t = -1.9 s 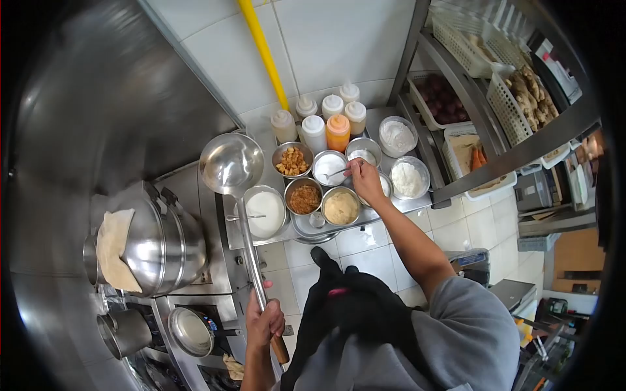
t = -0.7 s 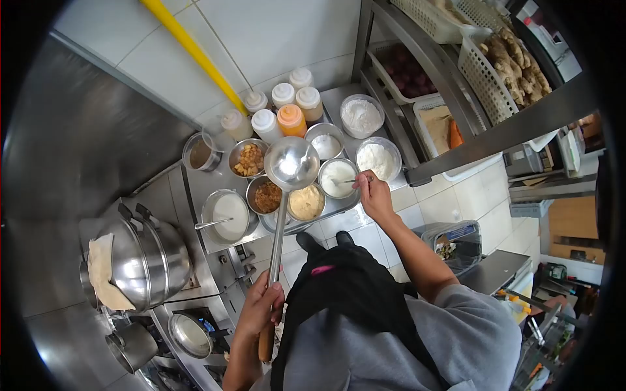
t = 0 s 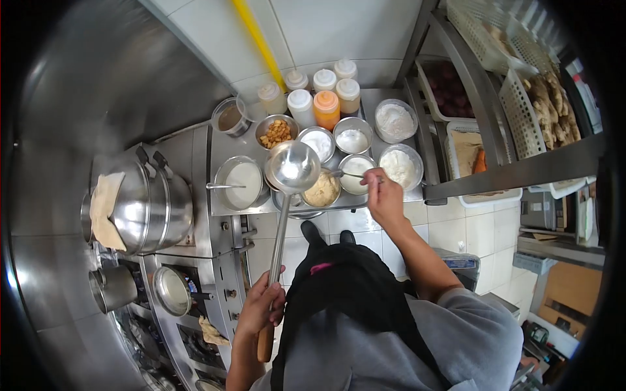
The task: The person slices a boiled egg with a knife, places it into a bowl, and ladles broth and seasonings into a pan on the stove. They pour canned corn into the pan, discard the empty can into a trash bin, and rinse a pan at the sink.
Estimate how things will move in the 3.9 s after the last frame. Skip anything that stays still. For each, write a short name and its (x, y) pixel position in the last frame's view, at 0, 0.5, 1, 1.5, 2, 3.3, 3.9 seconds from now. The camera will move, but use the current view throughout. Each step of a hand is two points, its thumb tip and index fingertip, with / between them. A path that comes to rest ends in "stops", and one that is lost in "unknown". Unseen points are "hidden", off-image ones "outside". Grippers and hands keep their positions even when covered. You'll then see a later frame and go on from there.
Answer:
long steel ladle with wooden handle: (281, 235) (264, 243) (280, 251) (280, 247) (285, 249) (193, 315) (200, 315)
small metal seasoning spoon: (351, 175) (329, 183) (363, 172) (365, 178) (362, 176) hidden hidden
squeeze bottle of yellowish oil: (272, 99) (272, 99) (272, 99) (272, 99) (272, 99) (143, 257) (180, 282)
left hand: (280, 284)/(286, 272) (268, 293)/(272, 277) (274, 307)/(276, 300) (275, 303)/(278, 289) (274, 304)/(280, 290) (191, 330)/(192, 327) (202, 332)/(196, 329)
right hand: (370, 176)/(368, 176) (344, 174)/(342, 177) (384, 166)/(380, 168) (390, 170)/(385, 174) (373, 173)/(373, 171) (163, 260)/(143, 239) (181, 293)/(178, 274)

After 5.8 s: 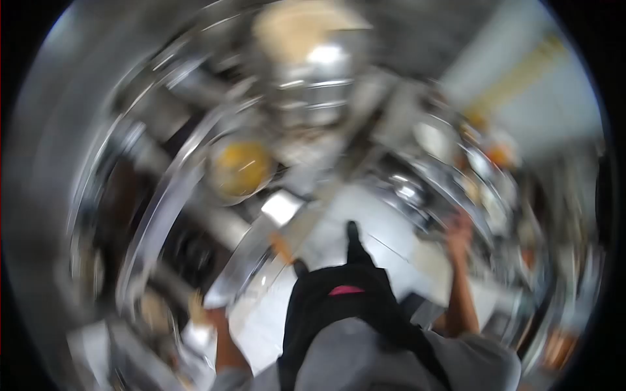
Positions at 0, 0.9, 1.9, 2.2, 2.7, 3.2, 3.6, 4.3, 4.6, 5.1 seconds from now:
long steel ladle with wooden handle: (259, 210) (259, 210) (259, 210) (259, 210) (248, 195) (220, 207) (226, 215) (232, 214) (232, 207) (241, 220)
green and yellow corn can: hidden outside outside outside (261, 199) (220, 166) (217, 161) (236, 149) (229, 153) (231, 151)
left hand: (217, 291)/(203, 289) (377, 344)/(386, 333) (291, 348)/(295, 340) (263, 324)/(265, 320) (255, 222)/(271, 221) (232, 236)/(229, 231) (247, 241)/(235, 233) (251, 229)/(252, 224) (258, 230)/(245, 223) (267, 241)/(260, 237)
right hand: (452, 218)/(458, 206) outside outside (393, 388)/(415, 383) (276, 209)/(283, 183) (243, 174)/(236, 153) (242, 161)/(234, 152) (254, 156)/(238, 139) (241, 164)/(231, 142) (243, 145)/(233, 140)

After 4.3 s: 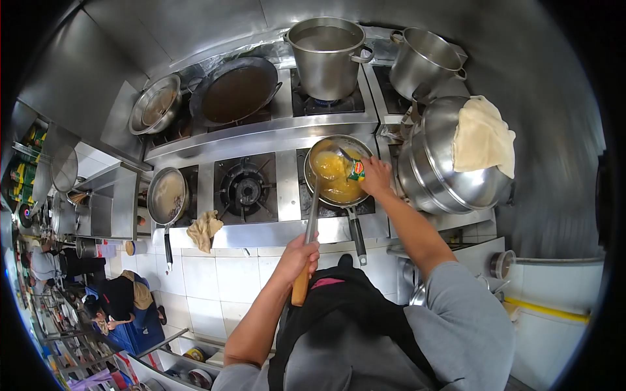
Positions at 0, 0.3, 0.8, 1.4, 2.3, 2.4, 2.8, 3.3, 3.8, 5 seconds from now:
long steel ladle with wooden handle: (313, 215) (316, 210) (309, 218) (314, 205) (295, 194) (295, 193) (301, 189) hidden hidden hidden
green and yellow corn can: (357, 170) (351, 168) (353, 167) (362, 179) (343, 171) (341, 169) (356, 184) (405, 383) outside outside
left hand: (318, 242)/(320, 238) (320, 246)/(316, 231) (314, 253)/(311, 243) (313, 235)/(311, 230) (276, 229)/(278, 204) (276, 227)/(278, 203) (280, 219)/(288, 202) (410, 276)/(415, 268) outside outside
right hand: (360, 182)/(363, 159) (347, 178)/(355, 156) (362, 167)/(358, 156) (357, 192)/(365, 171) (347, 190)/(355, 179) (345, 187)/(356, 176) (347, 197)/(371, 179) (382, 361)/(412, 346) outside outside

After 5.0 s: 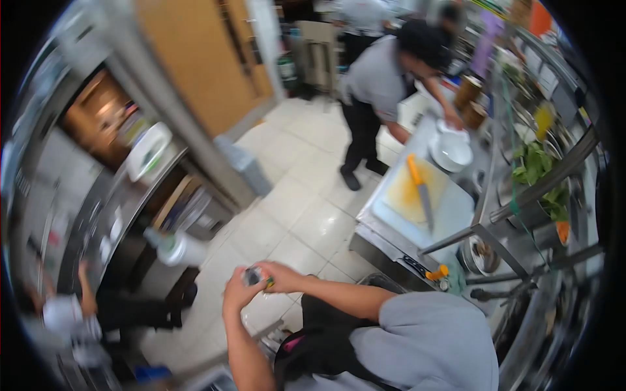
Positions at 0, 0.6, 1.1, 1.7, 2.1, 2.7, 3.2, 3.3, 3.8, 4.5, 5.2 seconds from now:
green and yellow corn can: (257, 279) (188, 271) (205, 293) (199, 266) (179, 220) hidden hidden hidden hidden hidden hidden
left hand: (264, 285)/(247, 272) (186, 270)/(179, 278) (203, 291)/(200, 304) (197, 265)/(196, 277) (176, 220)/(180, 230) (205, 234)/(206, 235) (222, 201)/(224, 202) (237, 198)/(240, 199) (346, 272)/(351, 273) (414, 332)/(411, 331) (493, 335)/(490, 333)
right hand: (265, 292)/(255, 268) (238, 210)/(237, 198) (205, 196)/(206, 188) (192, 191)/(195, 184) (185, 184)/(191, 180) (212, 189)/(211, 176) (337, 284)/(335, 289) (334, 306)/(334, 310) (355, 370)/(353, 370) outside unknown

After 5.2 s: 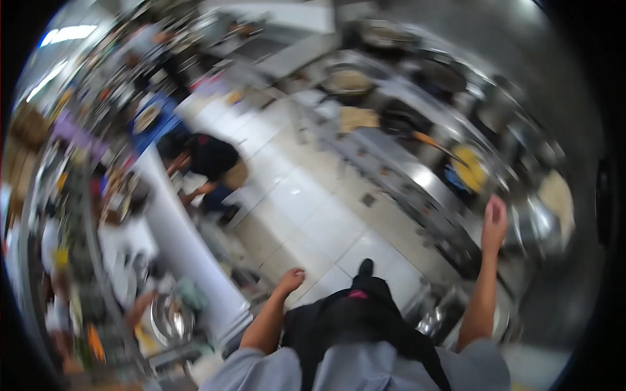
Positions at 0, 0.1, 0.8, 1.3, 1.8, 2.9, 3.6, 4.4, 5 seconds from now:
green cloth: (190, 293) (190, 293) (190, 293) (190, 293) hidden (183, 288) (190, 280) (207, 302) (207, 302)
left hand: (303, 274)/(304, 272) (305, 268)/(304, 265) (255, 251)/(253, 251) (182, 182)/(182, 183) (71, 156)/(66, 152) (190, 278)/(180, 284) (195, 276)/(189, 280) (247, 247)/(242, 244) (267, 243)/(270, 251)
right hand: (487, 207)/(490, 199) (430, 192)/(430, 184) (360, 124)/(358, 123) (301, 114)/(304, 117) (215, 130)/(217, 132) (245, 119)/(247, 119) (292, 155)/(294, 155) (345, 203)/(345, 203) (361, 224)/(365, 230)

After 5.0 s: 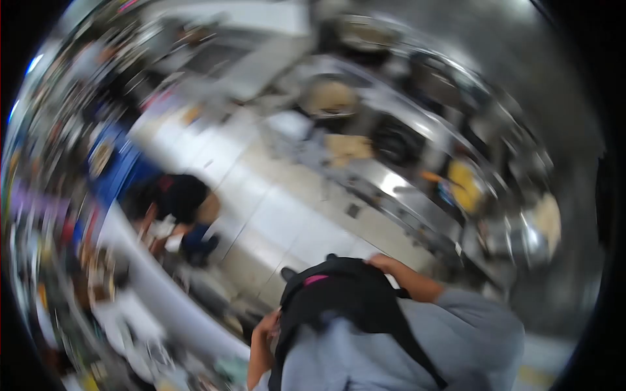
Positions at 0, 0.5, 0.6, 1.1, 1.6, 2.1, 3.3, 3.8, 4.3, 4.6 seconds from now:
steel pot of white slurry: hidden (493, 327) (493, 327) (496, 327) (486, 311) (391, 296) (200, 342) hidden hidden hidden
metal slurry spoon: hidden hidden hidden (493, 320) (472, 302) (375, 294) hidden hidden hidden hidden
frying pan of pale broth: (331, 99) (331, 99) (331, 99) (331, 99) (331, 99) (331, 99) (331, 99) (331, 98) (356, 101) (385, 120)
left hand: (277, 305)/(280, 306) (277, 261)/(276, 263) (287, 253)/(285, 255) (325, 273)/(322, 271) (452, 296)/(457, 288) (366, 302)/(366, 295) (197, 353)/(188, 348) (230, 239)/(230, 232) (228, 235)/(229, 231) (225, 229)/(228, 226)
right hand: (364, 262)/(367, 264) (384, 285)/(391, 288) (403, 294)/(408, 298) (479, 320)/(483, 328) (462, 322)/(468, 328) (385, 306)/(399, 298) (242, 282)/(234, 273) (305, 128)/(309, 134) (326, 137)/(331, 140) (351, 152)/(355, 156)

